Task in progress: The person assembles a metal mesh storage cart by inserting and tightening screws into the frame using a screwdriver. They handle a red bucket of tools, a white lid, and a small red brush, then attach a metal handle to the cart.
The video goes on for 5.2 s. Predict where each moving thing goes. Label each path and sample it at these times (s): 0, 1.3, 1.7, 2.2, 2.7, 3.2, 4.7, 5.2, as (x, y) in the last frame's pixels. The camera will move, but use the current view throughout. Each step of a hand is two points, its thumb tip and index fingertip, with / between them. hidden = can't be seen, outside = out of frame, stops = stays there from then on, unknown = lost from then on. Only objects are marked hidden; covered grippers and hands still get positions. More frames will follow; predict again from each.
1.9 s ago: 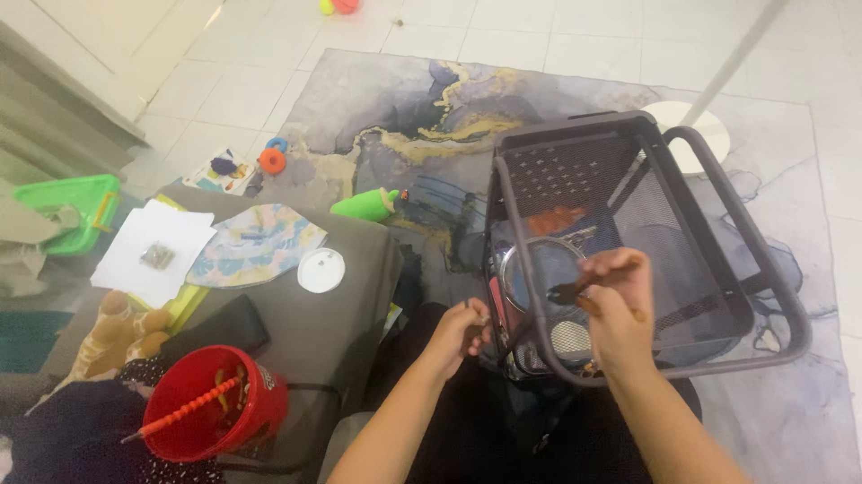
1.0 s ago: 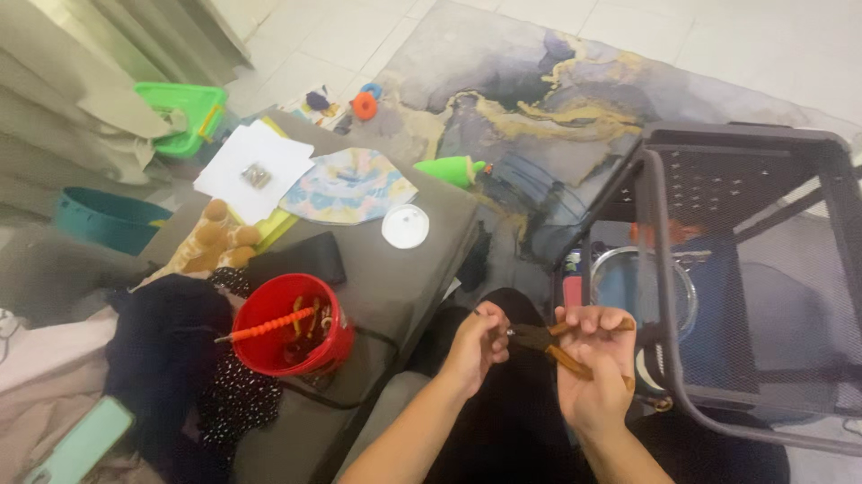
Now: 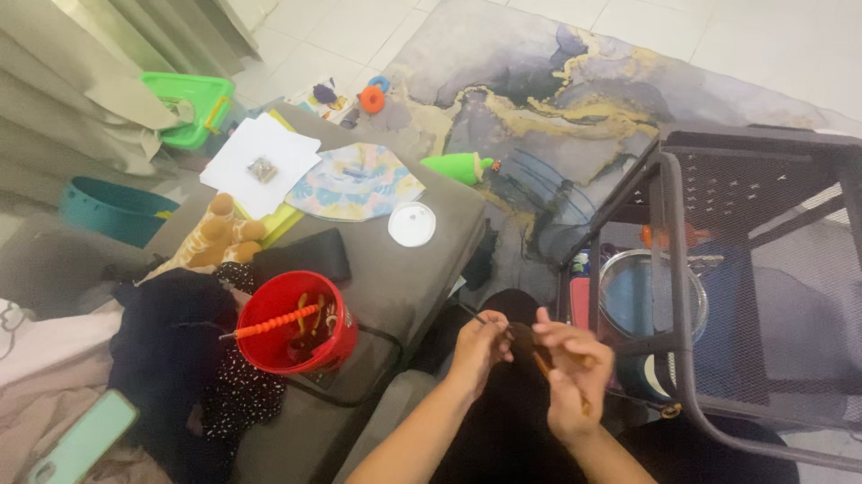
orange-handled pliers: (535, 350) (458, 315) (437, 296) (418, 284) (400, 272) (384, 261) stops
dark metal mesh storage cart: (738, 285) (738, 285) (738, 285) (738, 285) (738, 285) (738, 285) (811, 278) (804, 277)
U-shaped metal cart handle: (788, 453) hidden hidden hidden hidden hidden (850, 427) (842, 437)
small dark hex key: (473, 315) (444, 284) (425, 270) (405, 269) (388, 254) hidden hidden hidden
left hand: (502, 324)/(504, 325) (450, 295)/(457, 267) (427, 278)/(432, 261) (414, 272)/(417, 260) (393, 274)/(371, 254) (414, 284)/(390, 264) (702, 321)/(696, 308) (695, 312)/(688, 306)
right hand: (553, 370)/(567, 350) (453, 291)/(444, 276) (428, 277)/(424, 270) (414, 214)/(414, 211) (411, 237)/(416, 222) (375, 238)/(371, 225) (662, 363)/(699, 387) (661, 378)/(700, 407)

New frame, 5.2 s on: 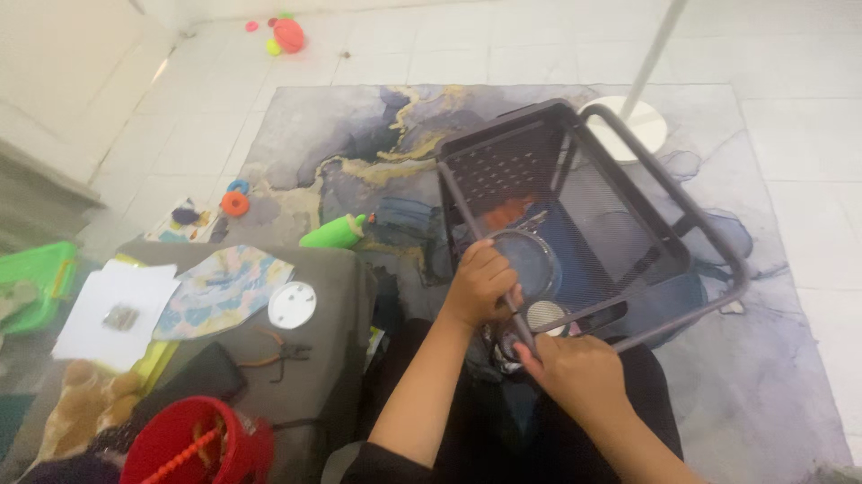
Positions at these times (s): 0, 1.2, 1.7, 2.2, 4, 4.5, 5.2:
orange-handled pliers: (280, 354) (280, 354) (280, 354) (280, 354) (280, 354) (280, 354) (306, 387)
dark metal mesh storage cart: (566, 229) (487, 241) (483, 241) (479, 240) hidden hidden (548, 248)
U-shaped metal cart handle: (653, 333) (729, 384) (723, 380) (711, 379) stops
left hand: (517, 287)/(508, 284) (494, 319)/(473, 292) unknown
right hand: (517, 351)/(552, 360) (680, 382)/(682, 379) (685, 393)/(687, 381) (698, 344)/(705, 338) unknown

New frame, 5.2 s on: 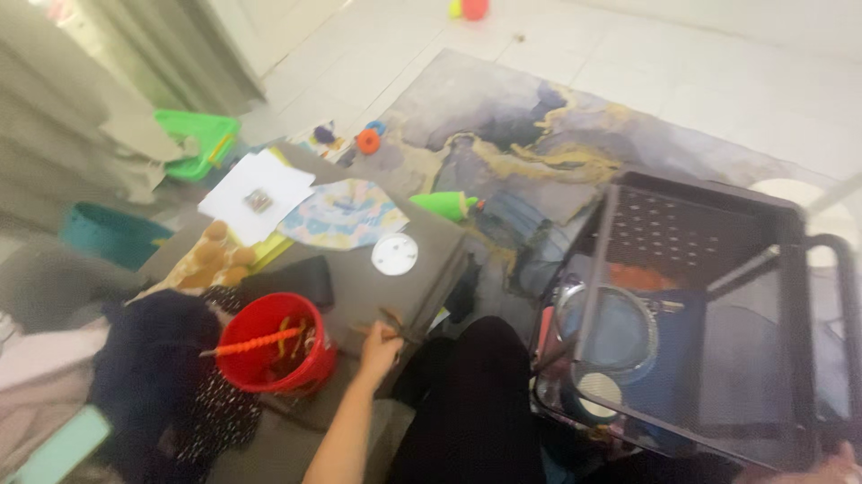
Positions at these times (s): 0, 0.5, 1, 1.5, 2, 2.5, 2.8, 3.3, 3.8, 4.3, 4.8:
orange-handled pliers: (393, 331) (537, 448) outside (780, 476) (718, 424) (687, 375) (691, 372) (705, 378) stops
dark metal mesh storage cart: (687, 316) (700, 317) (674, 301) (712, 307) (712, 307) (712, 307) (718, 307) (724, 311) (740, 312) (735, 311) (695, 303)
small dark hex key: hidden hidden hidden hidden hidden hidden (741, 435) (750, 438) (766, 439) (764, 438) (742, 432)
left hand: (401, 340)/(395, 332) (488, 455)/(517, 427) outside/(728, 472) outside/(733, 456) (695, 447)/(682, 409) (661, 390)/(656, 363) (660, 386)/(657, 361) (671, 388)/(667, 363) (674, 388)/(671, 364) (680, 393)/(676, 369) (681, 391)/(677, 367)
right hand: (845, 454)/(852, 431) (797, 459)/(839, 443) (745, 450)/(761, 438) outside/(718, 480) outside (747, 444)/(740, 437) (750, 444)/(743, 435) (752, 444)/(748, 438) (767, 446)/(769, 438) (769, 447)/(766, 435) (750, 442)/(738, 429)

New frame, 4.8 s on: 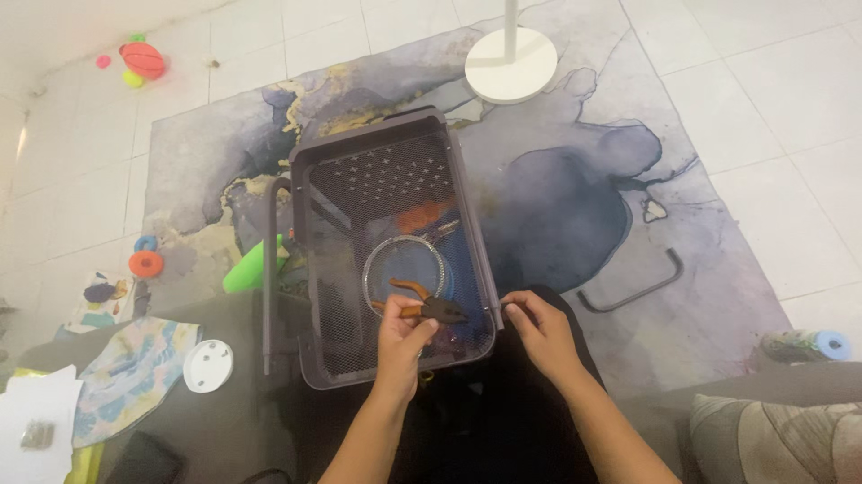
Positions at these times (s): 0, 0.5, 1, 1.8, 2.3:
orange-handled pliers: (428, 307) (430, 311) (441, 317) (457, 297) (464, 295)
small dark hex key: (504, 305) (527, 301) hidden hidden hidden
left hand: (435, 322)/(419, 308) (438, 327)/(424, 313) (451, 351)/(441, 336) (470, 334)/(466, 322) (484, 329)/(475, 315)
right hand: (510, 309)/(502, 304) (537, 305)/(533, 284) (452, 313)/(442, 286) (460, 285)/(453, 268) (463, 286)/(456, 276)

